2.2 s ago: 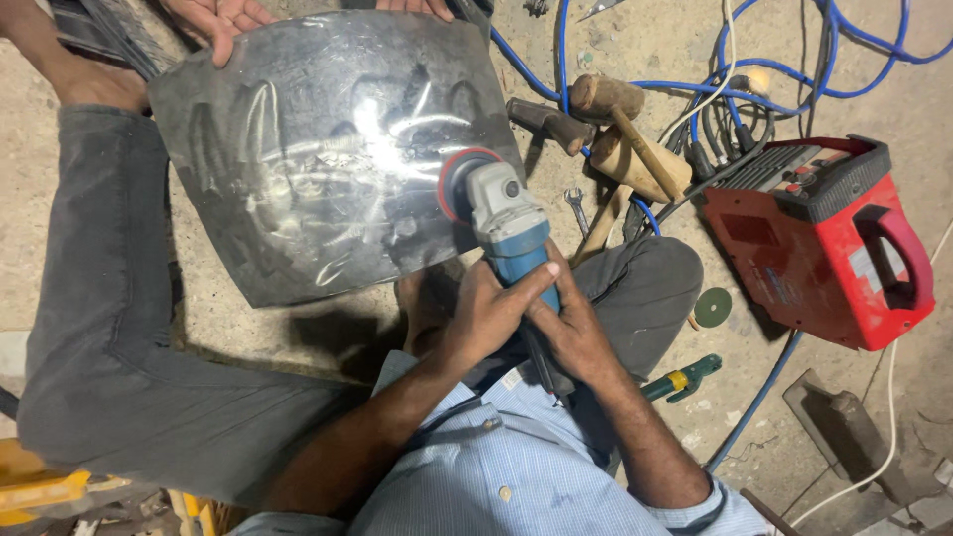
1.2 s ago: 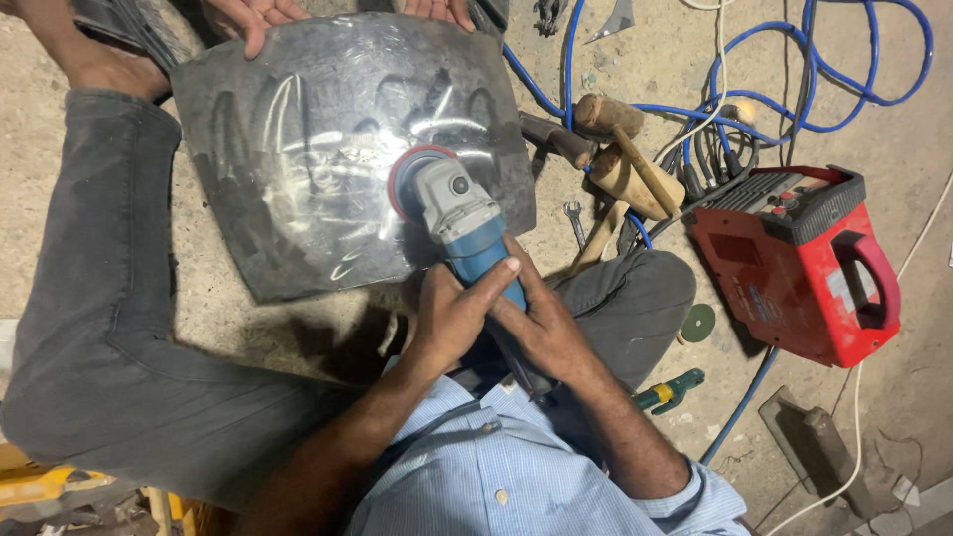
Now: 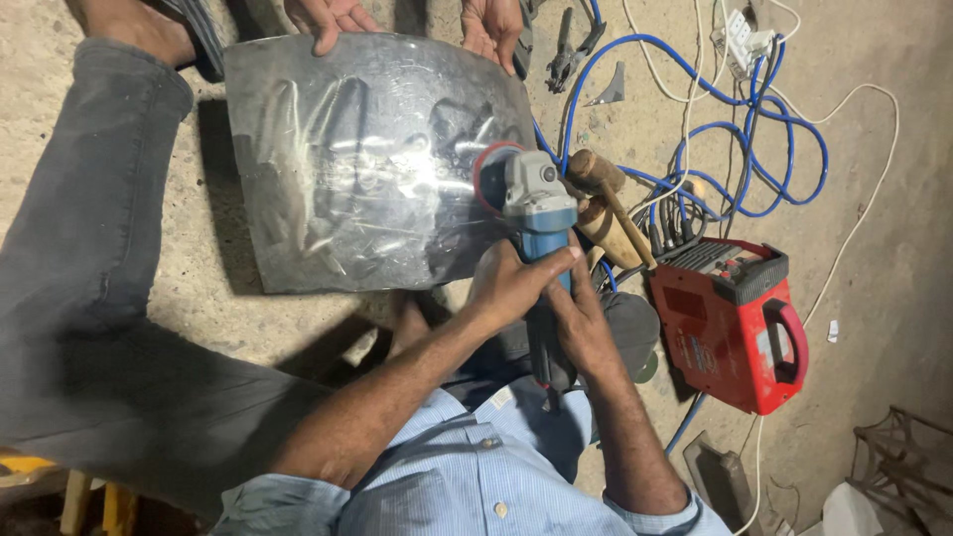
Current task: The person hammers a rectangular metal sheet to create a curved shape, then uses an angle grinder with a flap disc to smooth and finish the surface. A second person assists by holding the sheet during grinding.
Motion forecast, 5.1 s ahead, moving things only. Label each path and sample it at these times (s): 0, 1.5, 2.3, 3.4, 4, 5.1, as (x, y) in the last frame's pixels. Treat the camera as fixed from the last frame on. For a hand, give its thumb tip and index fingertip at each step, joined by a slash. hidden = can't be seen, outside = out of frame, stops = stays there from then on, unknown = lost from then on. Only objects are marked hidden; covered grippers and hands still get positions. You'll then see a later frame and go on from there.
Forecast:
blue angle grinder with red disc: (542, 231) (489, 220) (476, 237) (529, 272) (500, 284) (511, 306)
left hand: (570, 254)/(561, 254) (521, 245)/(520, 250) (509, 268)/(497, 270) (553, 303)/(544, 300) (534, 313)/(532, 316) (550, 334)/(543, 347)
right hand: (546, 277)/(565, 232) (502, 277)/(524, 220) (491, 297)/(516, 236) (529, 322)/(555, 272) (514, 334)/(532, 272) (529, 358)/(538, 291)

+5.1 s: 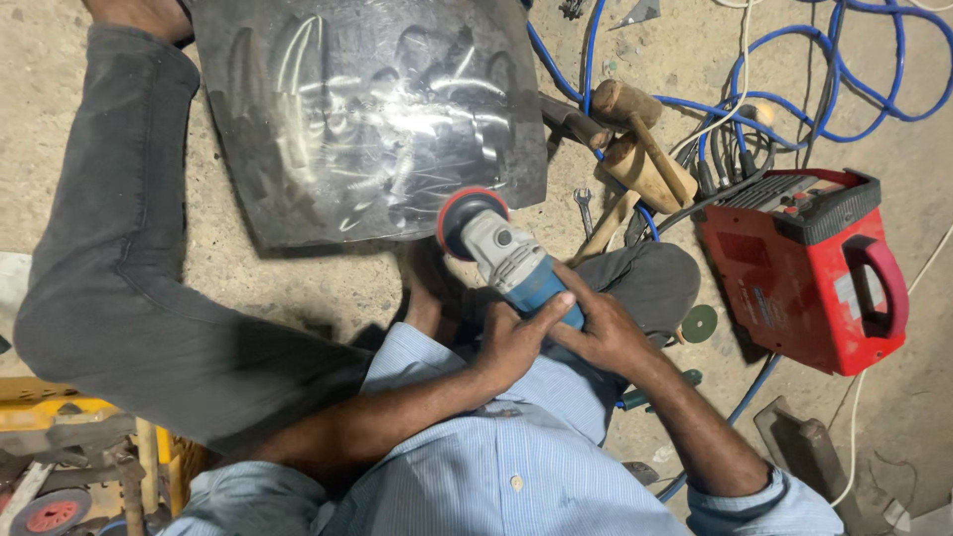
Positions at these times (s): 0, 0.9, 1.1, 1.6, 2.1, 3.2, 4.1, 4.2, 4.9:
blue angle grinder with red disc: (523, 275) (491, 268) (482, 269) (471, 271) (542, 259) (483, 271) (498, 258) (507, 263) (627, 267)
left hand: (563, 302)/(559, 317) (534, 292)/(535, 293) (527, 296)/(529, 297) (516, 294)/(514, 285) (581, 285)/(571, 295) (521, 303)/(525, 300) (540, 288)/(535, 291) (546, 296)/(537, 299) (671, 315)/(603, 268)
right hand: (543, 329)/(551, 258) (523, 324)/(527, 250) (515, 326)/(518, 250) (501, 324)/(506, 248) (554, 313)/(571, 251) (507, 331)/(525, 261) (513, 316)/(532, 247) (519, 329)/(540, 258) (610, 322)/(620, 241)

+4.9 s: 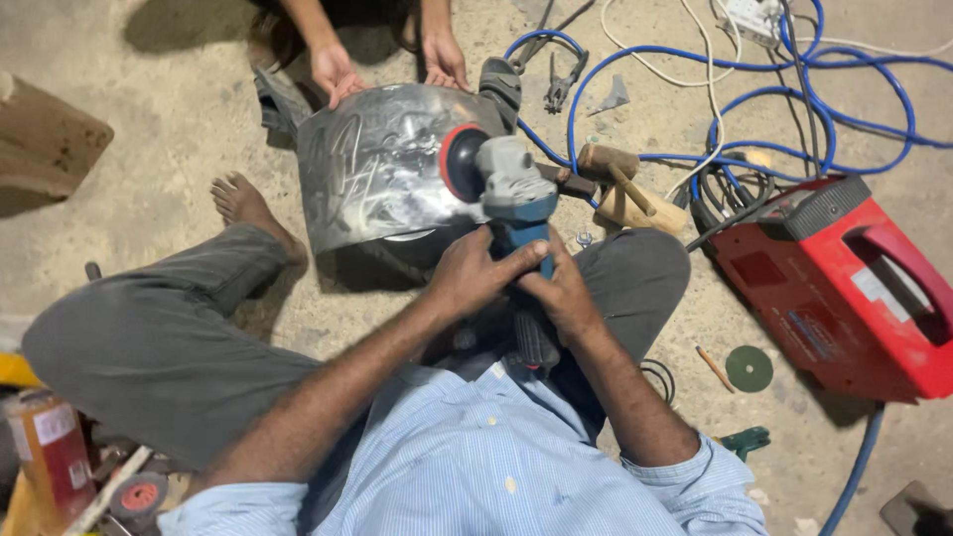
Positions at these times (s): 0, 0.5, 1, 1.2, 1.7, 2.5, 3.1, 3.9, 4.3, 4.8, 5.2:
blue angle grinder with red disc: (520, 231) (511, 129) (504, 130) (513, 138) (548, 196) (536, 230) (520, 213) (522, 216) (534, 211) (541, 213) (538, 226)
curved metal sheet: (399, 164) (399, 164) (399, 164) (399, 164) (399, 164) (399, 164) (399, 164) (399, 164) (378, 197) (375, 204) (373, 188)
left hand: (541, 249)/(512, 240) (453, 350)/(434, 348) (456, 386)/(442, 388) (458, 394)/(448, 394) (453, 322)/(453, 311) (534, 260)/(537, 267) (529, 245)/(534, 232) (489, 254)/(494, 247) (270, 232)/(253, 246) (257, 262)/(280, 260) (269, 278)/(303, 273)
right hand: (517, 276)/(525, 221) (497, 154)/(502, 147) (480, 147)/(493, 148) (486, 161)/(503, 156) (535, 203)/(541, 207) (543, 223)/(550, 221) (526, 207)/(523, 210) (530, 211)/(525, 208) (528, 215)/(531, 211) (538, 216)/(541, 211) (539, 228)/(541, 221)

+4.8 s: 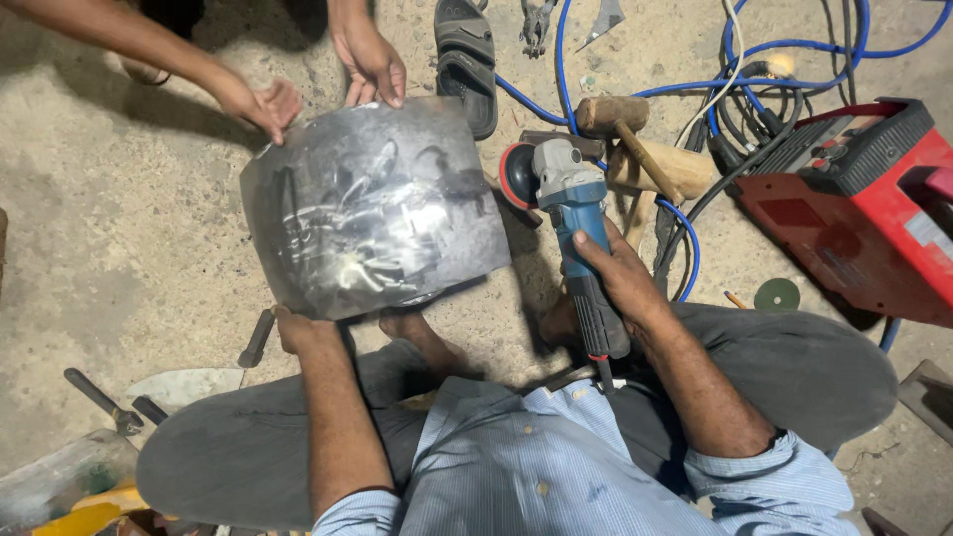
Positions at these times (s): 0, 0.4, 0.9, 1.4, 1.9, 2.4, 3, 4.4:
blue angle grinder with red disc: (576, 223) (573, 236) (555, 262) (544, 265) (546, 246) (548, 259) (550, 270) (535, 268)
curved metal sheet: (372, 208) (368, 200) (350, 210) stops
left hand: (271, 306)/(292, 292) (289, 324)/(320, 304) (583, 337)/(586, 322) (575, 315)/(570, 291) (568, 292)/(568, 270) (574, 305)/(576, 287) (577, 318)/(575, 294) (562, 320)/(561, 296)
right hand: (577, 236)/(572, 213) (578, 246)/(573, 222) (561, 266)/(555, 243) (552, 272)/(552, 245) (556, 252)/(561, 234) (560, 262)/(560, 236) (562, 281)/(560, 257) (544, 283)/(550, 249)

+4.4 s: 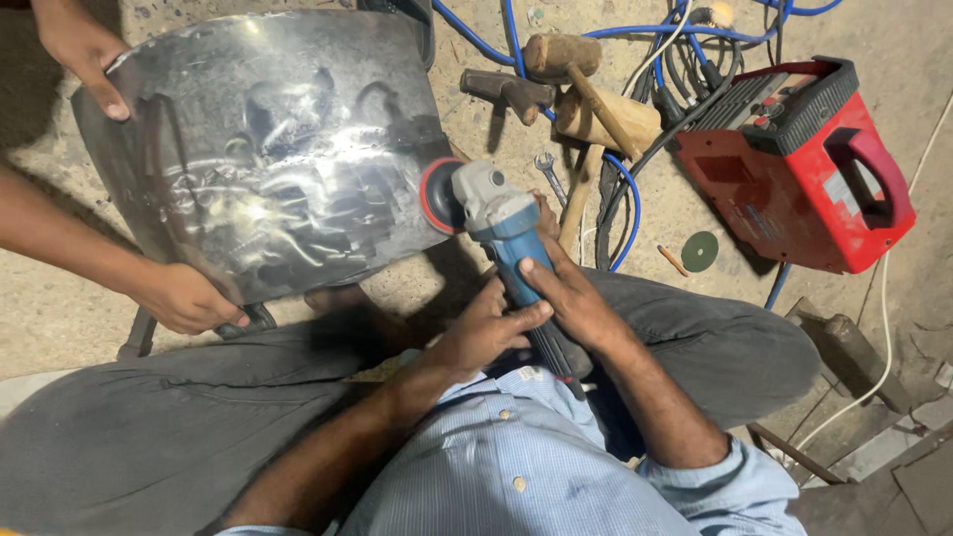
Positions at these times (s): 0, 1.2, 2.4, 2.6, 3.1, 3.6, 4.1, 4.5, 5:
blue angle grinder with red disc: (512, 246) (510, 268) (500, 260) (491, 245) (506, 254) (487, 235) (482, 263) (512, 260) (460, 243)
left hand: (543, 307)/(533, 275) (545, 327)/(536, 290) (539, 324)/(527, 279) (531, 309)/(519, 267) (544, 313)/(528, 267) (530, 301)/(519, 259) (528, 327)/(527, 308) (559, 321)/(553, 298) (514, 307)/(518, 282)
right hand: (527, 266)/(528, 224) (522, 289)/(523, 248) (508, 279)/(515, 234) (503, 267)/(511, 219) (514, 269)/(519, 226) (498, 263)/(502, 208) (493, 298)/(495, 240) (524, 290)/(523, 238) (481, 275)/(477, 213)

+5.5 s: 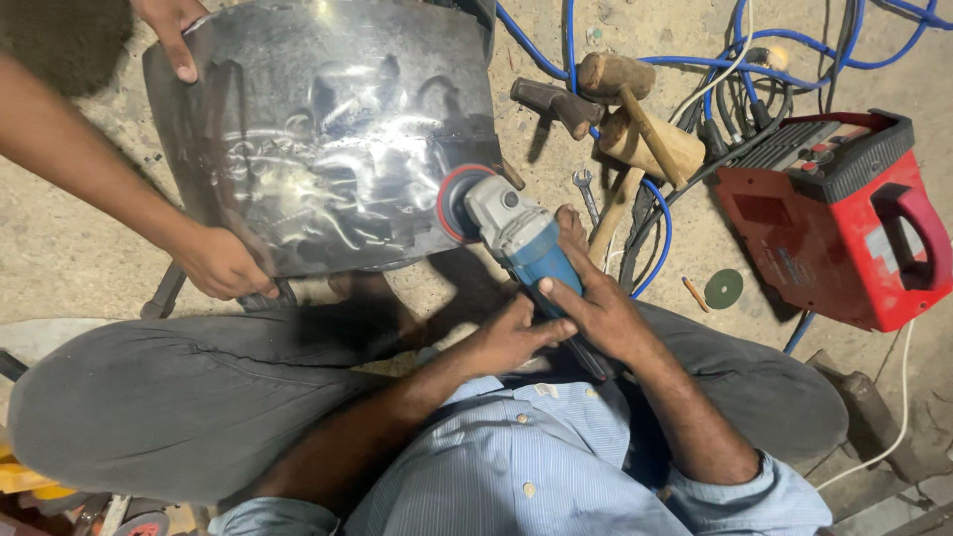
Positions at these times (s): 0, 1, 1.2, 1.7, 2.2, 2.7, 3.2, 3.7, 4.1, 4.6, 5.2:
blue angle grinder with red disc: (535, 256) (516, 229) (540, 252) (530, 247) (520, 218) (551, 264) (549, 255) (535, 257) (496, 254) (516, 262) (474, 279)
left hand: (573, 325)/(561, 300) (557, 304)/(550, 268) (574, 323)/(559, 281) (569, 315)/(550, 262) (555, 289)/(538, 250) (570, 333)/(574, 315) (568, 272)/(572, 270) (558, 279)/(559, 273) (517, 275)/(527, 271) (536, 279)/(542, 274) (497, 296)/(497, 280)
right hand: (546, 286)/(555, 235) (530, 260)/(542, 213) (544, 275)/(555, 233) (538, 267)/(540, 229) (529, 242)/(536, 204) (551, 311)/(559, 256) (552, 311)/(560, 235) (543, 300)/(552, 236) (512, 298)/(521, 230) (518, 300)/(534, 234) (489, 318)/(496, 248)

